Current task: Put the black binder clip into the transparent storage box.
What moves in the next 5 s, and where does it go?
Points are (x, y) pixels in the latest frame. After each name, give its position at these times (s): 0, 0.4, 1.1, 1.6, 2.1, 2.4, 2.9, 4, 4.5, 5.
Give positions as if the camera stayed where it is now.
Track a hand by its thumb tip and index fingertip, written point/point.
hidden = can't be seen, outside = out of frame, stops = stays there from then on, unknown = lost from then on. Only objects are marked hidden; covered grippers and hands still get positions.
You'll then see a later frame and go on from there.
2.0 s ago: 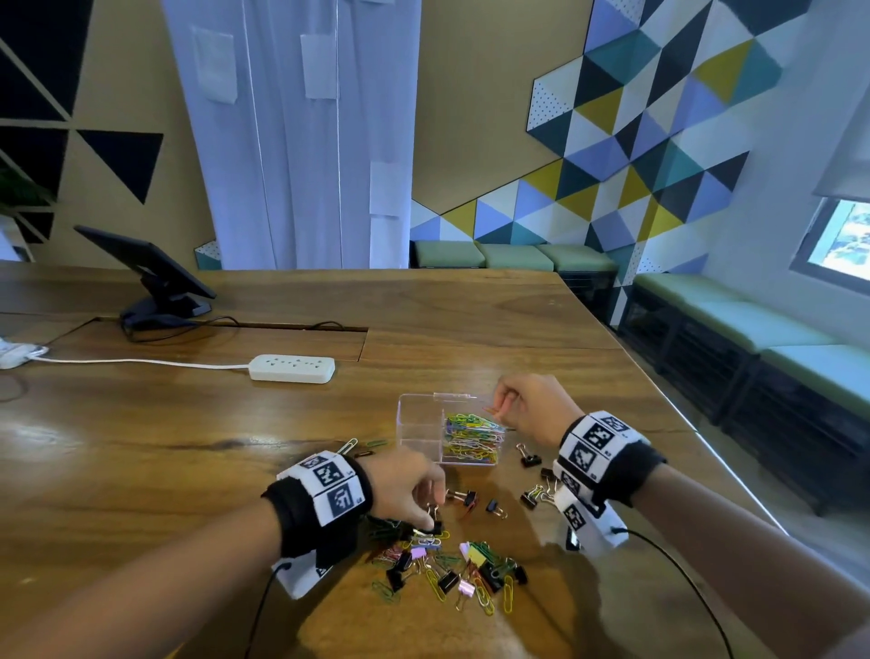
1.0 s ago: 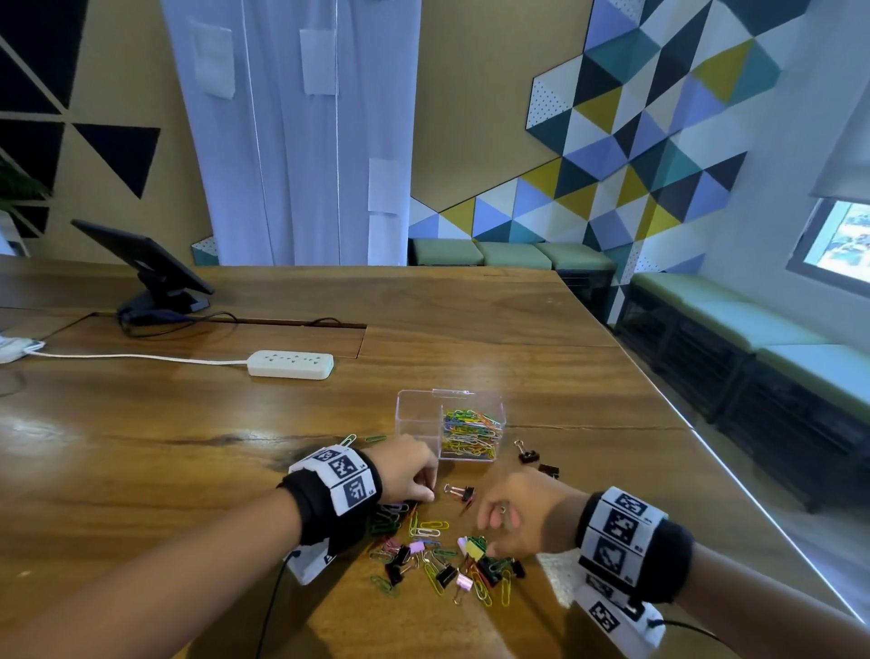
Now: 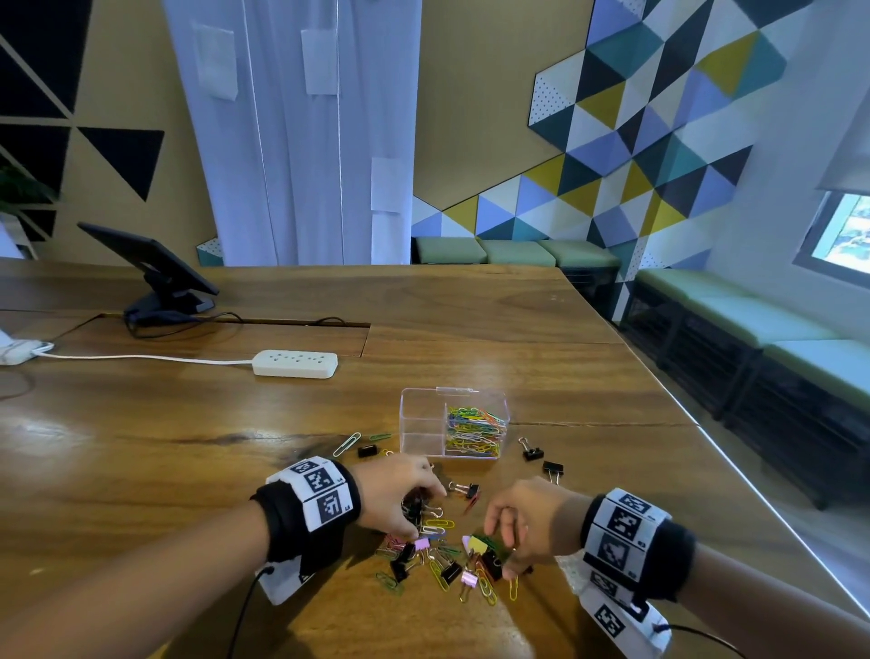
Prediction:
black binder clip: (413, 510) (429, 484) stops
bunch of green paper clips: hidden hidden hidden (429, 521) (440, 526) (440, 526) (451, 522) (468, 410) hidden hidden
left hand: (426, 530)/(450, 488) (424, 494)/(431, 479) (393, 519)/(387, 498) (404, 553)/(398, 516) (389, 553)/(406, 522) (408, 536)/(412, 527) (406, 536)/(406, 527) (413, 532)/(409, 529) (421, 511)/(419, 510) (473, 407)/(471, 403)
right hand: (496, 571)/(481, 534) (462, 531)/(463, 505) (432, 533)/(404, 490) (435, 524)/(428, 514) (447, 524)/(446, 517) (448, 523)/(442, 513) (456, 522)/(452, 518) (485, 406)/(474, 409) (492, 504)/(494, 503) (481, 550)/(479, 532)

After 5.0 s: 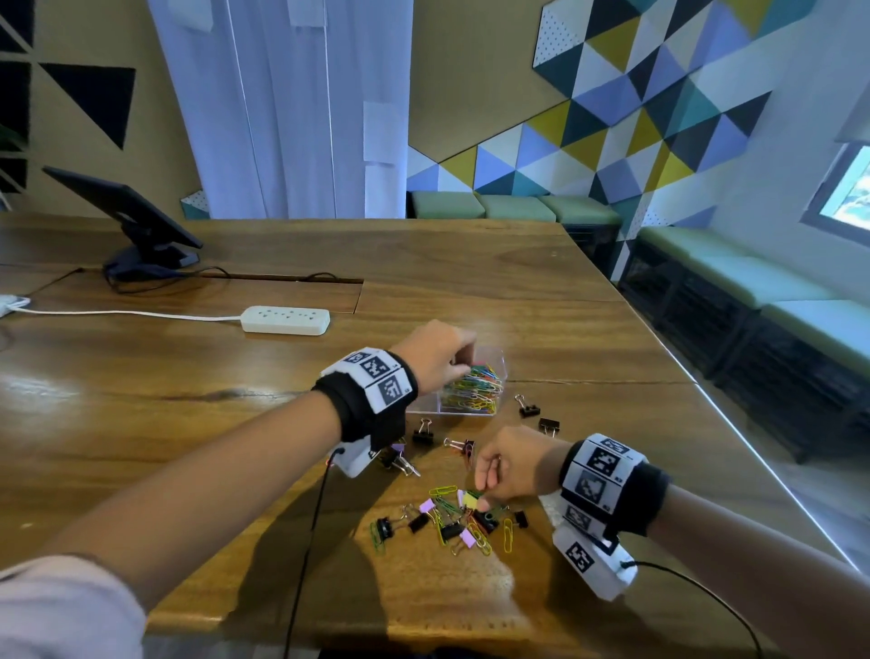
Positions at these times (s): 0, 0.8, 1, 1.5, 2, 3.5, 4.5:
left hand: (470, 364)/(468, 360) (466, 367)/(485, 354) (468, 365)/(483, 347) (467, 464)/(469, 458) (437, 525)/(454, 504) (451, 378)/(454, 369) (463, 372)/(469, 365)
right hand: (476, 504)/(474, 487) (481, 493)/(476, 494) (481, 490)/(477, 490) (497, 510)/(492, 504) (493, 500)/(486, 493) (493, 354)/(483, 357) (526, 440)/(521, 427)

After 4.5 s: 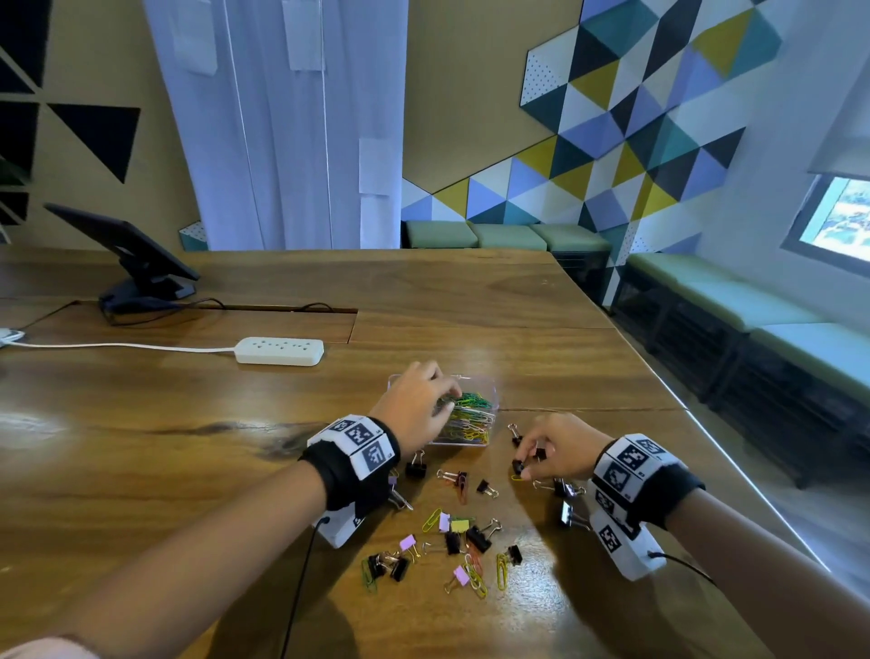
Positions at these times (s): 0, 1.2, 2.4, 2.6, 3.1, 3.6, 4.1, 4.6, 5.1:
bunch of colored paper clips: hidden hidden hidden hidden (474, 577) (470, 574) (467, 572) (470, 567) (466, 541)
left hand: (454, 402)/(461, 395) (440, 518)/(446, 512) (462, 488)/(462, 490) (466, 498)/(459, 496) (469, 545)/(472, 549) (478, 575)/(478, 564) (462, 571)/(482, 557) (456, 561)/(459, 552) (456, 536)/(452, 531)
right hand: (519, 471)/(513, 457) (518, 484)/(516, 486) (491, 565)/(476, 559) (502, 573)/(468, 553) (511, 566)/(500, 558) (519, 541)/(507, 535) (516, 538)/(507, 536) (493, 434)/(495, 443) (473, 390)/(467, 393)

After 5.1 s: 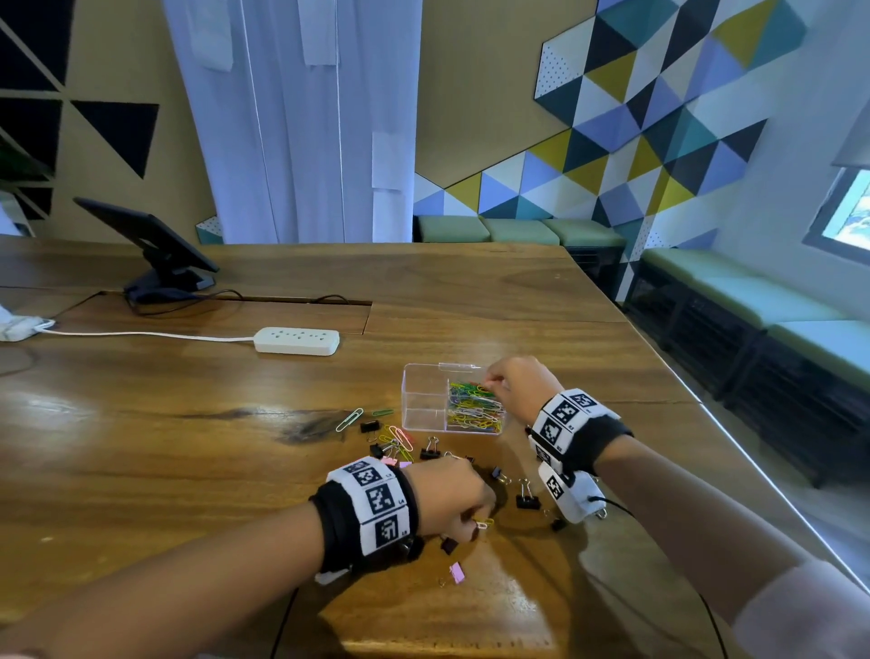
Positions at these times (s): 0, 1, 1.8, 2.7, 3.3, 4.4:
yellow binder clip: (483, 508) (483, 508) (483, 508) (490, 481) (476, 474) (477, 460)
bunch of colored paper clips: (480, 524) (478, 390) hidden hidden hidden hidden
left hand: (470, 519)/(465, 515) (476, 379)/(484, 378) (472, 388)/(481, 385) (455, 456)/(463, 452) (486, 466)/(487, 465) (477, 467)/(483, 437)
right hand: (487, 379)/(481, 382) (485, 409)/(481, 366) (509, 447)/(497, 449) (506, 478)/(503, 483) (491, 472)/(491, 472) (477, 450)/(477, 449)

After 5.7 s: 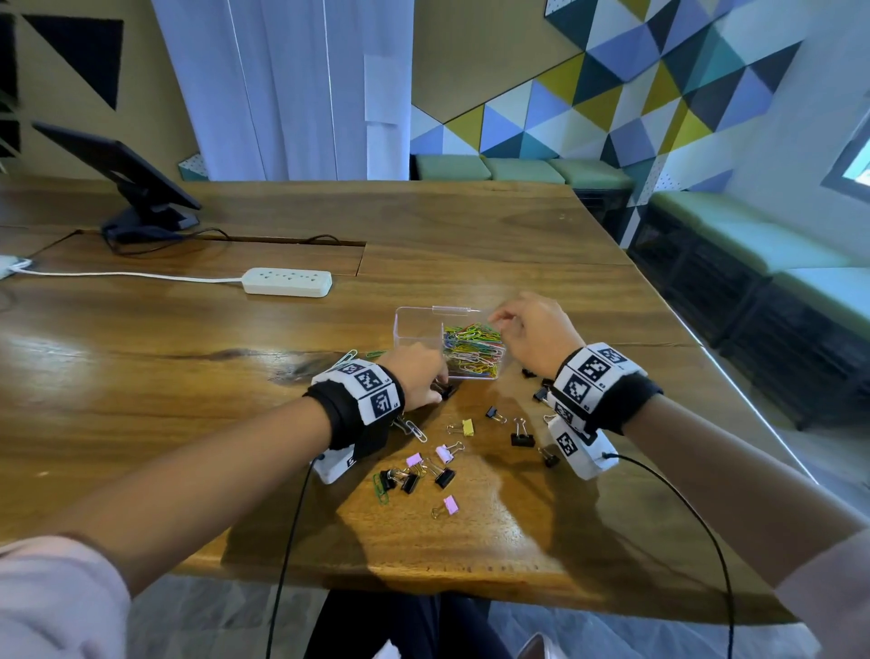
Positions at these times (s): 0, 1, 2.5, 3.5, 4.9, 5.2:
red and white paper clips: hidden hidden (394, 381) hidden (445, 413) (445, 416)
left hand: (448, 393)/(448, 377) (410, 401)/(411, 391) (365, 408)/(364, 401) (356, 389)/(356, 384) (477, 329)/(489, 311) (468, 326)/(483, 321)
right hand: (504, 316)/(490, 322) (455, 404)/(443, 393) (433, 372)/(419, 368) (412, 397)/(387, 376) (450, 413)/(436, 409) (451, 413)/(438, 415)

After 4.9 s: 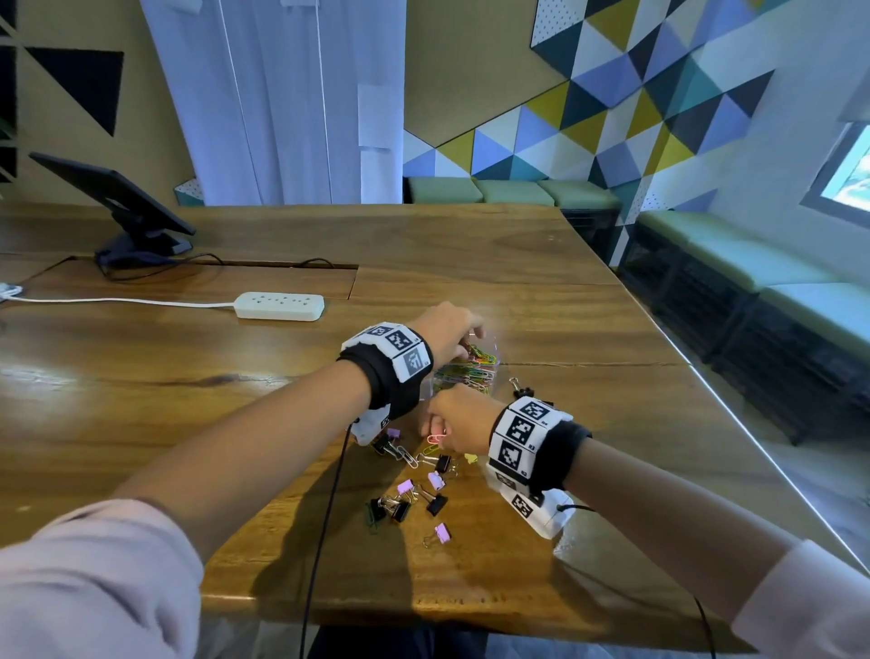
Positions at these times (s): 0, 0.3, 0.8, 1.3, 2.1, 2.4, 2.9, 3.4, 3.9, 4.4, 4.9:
red and white paper clips: (436, 438) (436, 441) (439, 438) (442, 442) (481, 343) (464, 348) hidden hidden hidden hidden hidden
left hand: (467, 352)/(479, 334) (459, 350)/(473, 344) (399, 387)/(412, 381) (376, 448)/(381, 425) (384, 436)/(382, 432) (386, 433)/(389, 427) (386, 422)/(389, 424) (454, 334)/(457, 332) (463, 337)/(472, 336) (386, 441)/(387, 428) (392, 440)/(390, 434)
right hand: (441, 438)/(428, 434) (443, 437)/(429, 439) (443, 442)/(431, 439) (441, 446)/(435, 442) (480, 346)/(476, 341) (468, 340)/(462, 341) (481, 347)/(462, 333) (478, 377)/(473, 330) (483, 376)/(472, 327) (475, 417)/(458, 402) (488, 426)/(479, 407)

